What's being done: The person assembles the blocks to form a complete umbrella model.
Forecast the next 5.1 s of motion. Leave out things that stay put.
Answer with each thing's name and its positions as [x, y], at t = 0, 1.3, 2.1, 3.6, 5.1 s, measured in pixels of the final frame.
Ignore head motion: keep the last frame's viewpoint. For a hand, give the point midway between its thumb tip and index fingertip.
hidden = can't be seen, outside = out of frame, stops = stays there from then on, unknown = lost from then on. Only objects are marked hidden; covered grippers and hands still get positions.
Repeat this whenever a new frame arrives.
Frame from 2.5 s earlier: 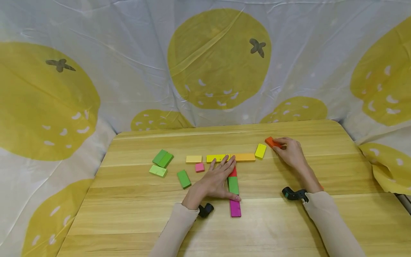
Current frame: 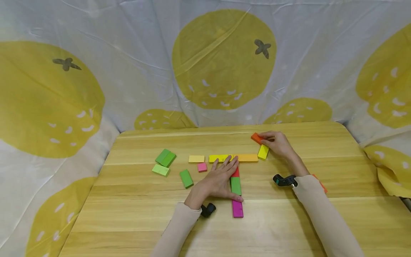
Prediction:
orange block: [321, 186] [321, 186] [321, 186] [289, 157] [244, 130]
right hand: [256, 138] [268, 134] [308, 167] [287, 159] [241, 130]

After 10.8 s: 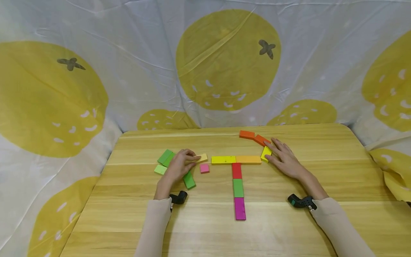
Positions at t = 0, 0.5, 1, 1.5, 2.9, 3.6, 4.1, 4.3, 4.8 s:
pale yellow block: [200, 158] [213, 145] [224, 138] [226, 138] [233, 135] stops
left hand: [194, 161] [207, 147] [220, 139] [221, 140] [227, 136] [226, 135] [201, 142] [183, 148] [168, 159]

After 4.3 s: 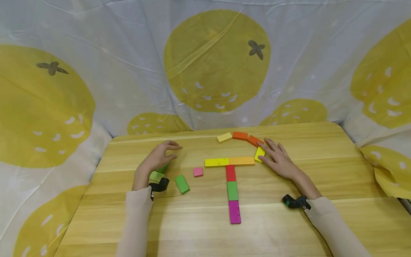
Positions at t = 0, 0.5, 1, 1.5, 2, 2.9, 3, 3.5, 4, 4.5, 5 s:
bright green block: [163, 168] [163, 168] [166, 163] [168, 164] [171, 163] [182, 158] [185, 156] [200, 148] [208, 147] [210, 145] [212, 144]
left hand: [175, 152] [160, 164] [164, 163] [165, 163] [166, 164] [176, 158] [179, 157] [194, 148] [202, 147] [204, 147] [206, 147]

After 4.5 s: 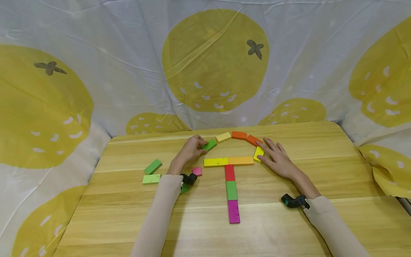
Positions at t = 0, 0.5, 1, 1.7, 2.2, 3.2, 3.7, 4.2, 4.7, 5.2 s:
medium green block: [153, 167] [153, 167] [153, 167] [153, 167] [153, 167] [154, 167] [158, 167] [160, 169] [161, 168] [164, 166]
left hand: [203, 147] [205, 146] [205, 146] [206, 146] [201, 144] [154, 161] [156, 164] [155, 167] [157, 167] [160, 166]

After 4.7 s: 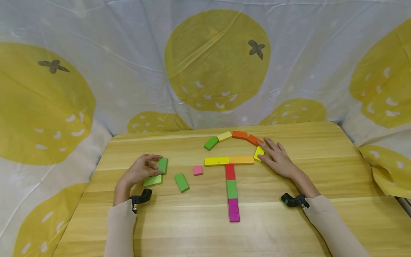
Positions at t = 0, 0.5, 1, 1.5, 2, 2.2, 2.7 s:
medium green block: [162, 166] [166, 163] [171, 163] [190, 157] [199, 156] stops
left hand: [158, 165] [161, 164] [167, 163] [185, 157] [195, 156] stops

